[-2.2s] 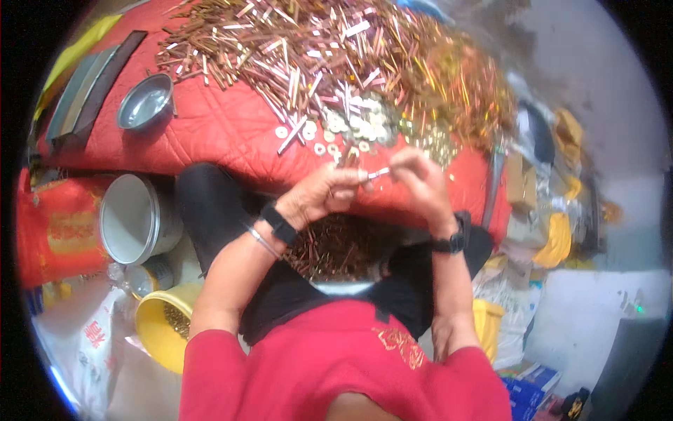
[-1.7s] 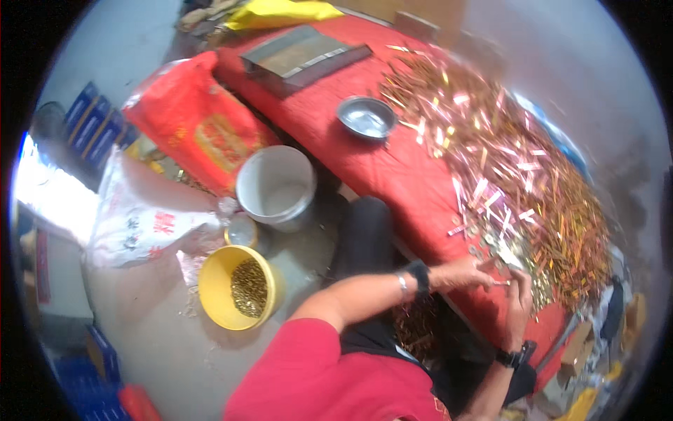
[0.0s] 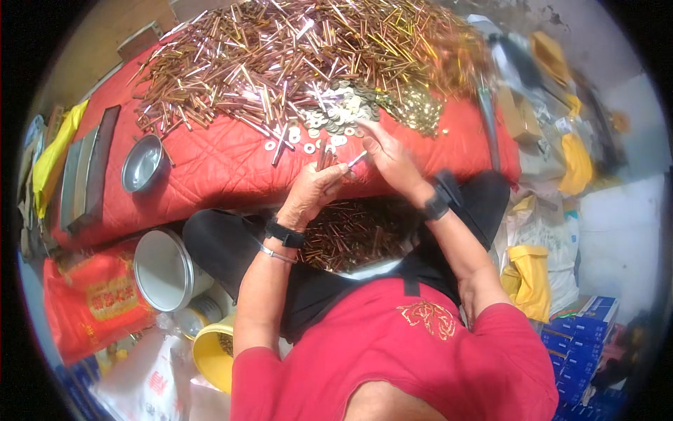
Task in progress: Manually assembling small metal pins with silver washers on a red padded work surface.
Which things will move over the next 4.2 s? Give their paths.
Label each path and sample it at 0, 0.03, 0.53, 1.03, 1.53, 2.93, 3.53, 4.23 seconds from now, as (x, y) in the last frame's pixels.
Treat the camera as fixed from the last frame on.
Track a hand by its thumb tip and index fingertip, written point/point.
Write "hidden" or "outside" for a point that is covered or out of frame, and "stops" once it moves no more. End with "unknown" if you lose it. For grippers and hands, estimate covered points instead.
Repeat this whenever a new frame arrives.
bunch of copper tubes: (325, 156) (326, 155) (328, 158) (280, 138) (281, 134) (284, 140) (289, 137) (314, 142)
copper tube: hidden hidden hidden hidden (299, 122) (312, 141) (313, 133) (346, 153)
left hand: (346, 167)/(350, 178) (346, 167)/(350, 177) (347, 167)/(351, 177) (296, 144)/(287, 143) (301, 134)/(302, 139) (310, 140)/(308, 139) (316, 136)/(314, 134) (335, 154)/(336, 158)
right hand: (362, 145)/(356, 125) (364, 142)/(359, 122) (363, 145)/(354, 132) (395, 92)/(402, 93) (415, 95)/(419, 93) (376, 141)/(377, 140) (371, 142)/(369, 140) (377, 150)/(367, 143)

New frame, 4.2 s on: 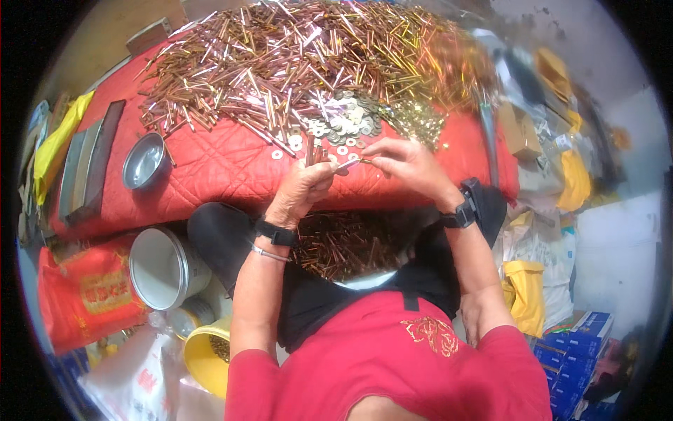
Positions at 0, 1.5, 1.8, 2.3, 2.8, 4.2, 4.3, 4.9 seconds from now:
bunch of copper tubes: (314, 153) (293, 143) (306, 142) (318, 148) (327, 151) (331, 151) stops
copper tube: (346, 165) (313, 138) (333, 140) (355, 153) (363, 161) stops
left hand: (335, 165)/(335, 169) (308, 138)/(322, 136) (323, 140)/(330, 146) (340, 156)/(348, 164) (348, 165)/(350, 170) stops
right hand: (376, 163)/(367, 156) (390, 126)/(390, 122) (396, 127)/(397, 125) (370, 136)/(365, 138) (373, 142)/(376, 159) (378, 141)/(383, 153) (377, 143)/(381, 152) (378, 146)/(381, 158)

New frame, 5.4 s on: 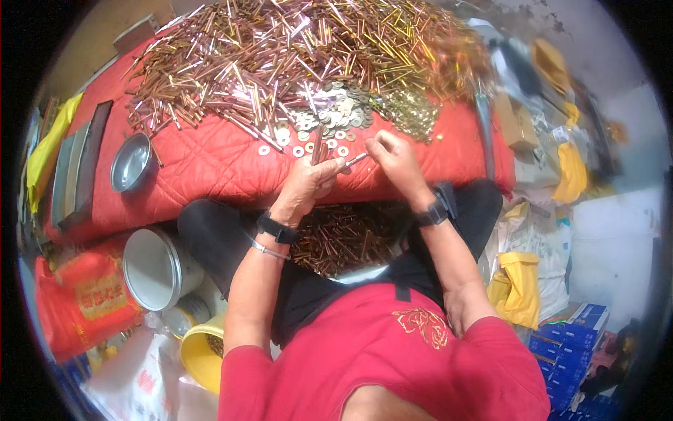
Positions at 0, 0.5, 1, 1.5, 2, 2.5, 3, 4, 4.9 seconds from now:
bunch of copper tubes: (320, 147) (317, 150) (317, 143) (296, 139) (282, 141) (282, 140) (280, 140) (279, 139) (287, 141)
copper tube: (355, 160) (352, 162) (333, 156) hidden hidden hidden hidden hidden hidden
copper tube: hidden hidden hidden (321, 152) (318, 151) (321, 152) (313, 146) (318, 142) (305, 155)
brass pin: hidden hidden hidden hidden (381, 127) (358, 150) (348, 148) (342, 149) hidden
left hand: (341, 159)/(344, 169) (339, 162)/(341, 170) (336, 154)/(345, 157) (318, 141)/(321, 138) (301, 139)/(305, 133) (301, 137)/(305, 134) (299, 136)/(303, 131) (300, 136)/(301, 133) (299, 136)/(313, 143)
right hand: (368, 138)/(374, 154) (361, 144)/(367, 155) (379, 94)/(386, 94) (392, 97)/(397, 97) (381, 141)/(387, 136) (366, 151)/(361, 144) (352, 149)/(350, 144) (344, 152)/(339, 146) (382, 115)/(386, 113)

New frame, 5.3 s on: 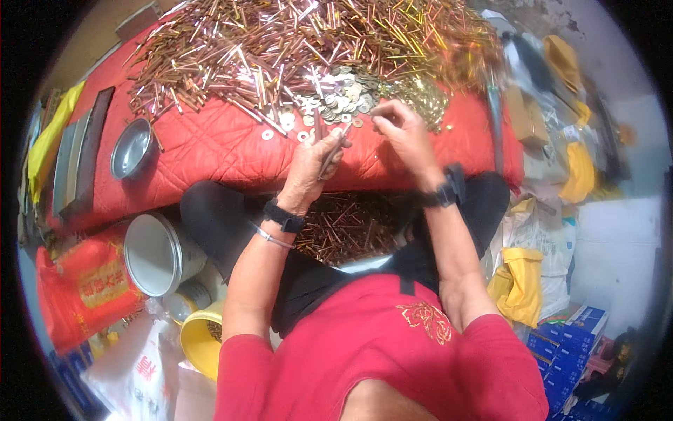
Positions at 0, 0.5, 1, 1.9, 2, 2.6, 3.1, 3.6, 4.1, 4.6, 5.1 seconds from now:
bunch of copper tubes: (319, 126) (330, 135) (328, 129) (329, 132) (329, 131) (326, 136) (322, 130) (331, 125) (297, 120) (285, 120) (281, 120)
copper tube: (333, 154) (345, 158) (345, 153) (347, 152) (345, 154) (339, 160) hidden hidden hidden hidden hidden
copper tube: hidden hidden hidden hidden hidden hidden hidden hidden (314, 141) (314, 133) (314, 128)
brass pin: hidden hidden hidden hidden hidden hidden hidden hidden (375, 130) (365, 131) (354, 133)
left hand: (335, 133)/(343, 145) (349, 146)/(351, 160) (345, 143)/(347, 155) (345, 145)/(348, 158) (345, 145)/(349, 158) (343, 149)/(346, 161) (337, 139)/(344, 141) (337, 134)/(340, 126) (309, 121)/(320, 121) (300, 118)/(308, 115) (297, 119)/(303, 116)
right hand: (374, 120)/(373, 117) (364, 137)/(363, 138) (359, 128)/(364, 139) (361, 130)/(367, 138) (364, 128)/(368, 136) (354, 135)/(361, 136) (393, 84)/(387, 76) (396, 75)/(393, 70) (380, 139)/(380, 132) (355, 135)/(356, 133) (358, 140)/(353, 131)

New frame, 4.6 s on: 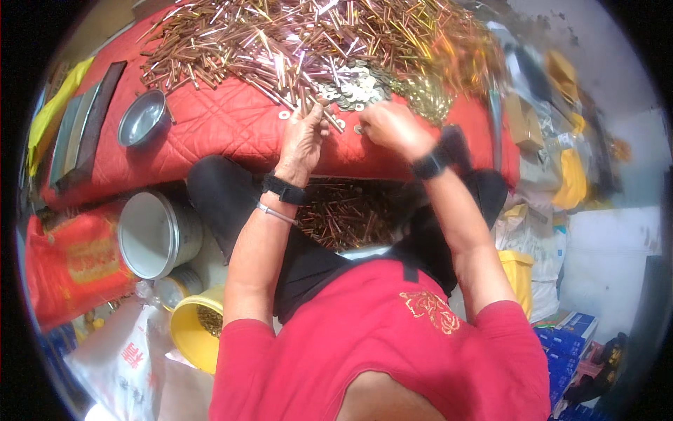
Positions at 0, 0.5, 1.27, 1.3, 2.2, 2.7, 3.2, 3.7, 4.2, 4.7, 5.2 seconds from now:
bunch of copper tubes: (303, 103) (299, 103) (358, 137) (359, 131) (313, 105) (338, 108) (346, 109) (350, 114) (355, 120) stops
copper tube: (329, 118) (329, 113) (353, 158) (356, 156) (327, 117) (356, 121) (358, 129) (353, 142) (374, 140) stops
brass pin: (377, 121) (368, 120) (377, 157) (377, 157) hidden hidden hidden hidden hidden hidden hidden
left hand: (318, 102)/(325, 100) (315, 102)/(319, 101) (359, 141)/(363, 149) (357, 143)/(362, 152) (323, 104)/(338, 111) (353, 116)/(364, 130) (361, 120)/(368, 135) (357, 129)/(361, 148) (372, 147)/(371, 152) (370, 139)/(370, 154) (369, 135)/(367, 150)
right hand: (367, 124)/(367, 122) (371, 127)/(366, 119) (386, 156)/(376, 150) (383, 157)/(374, 152) (407, 108)/(407, 104) (382, 98)/(374, 96) (378, 110)/(378, 105) (387, 121)/(383, 120) (390, 129)/(389, 136) (382, 116)/(379, 102) (385, 122)/(381, 99)

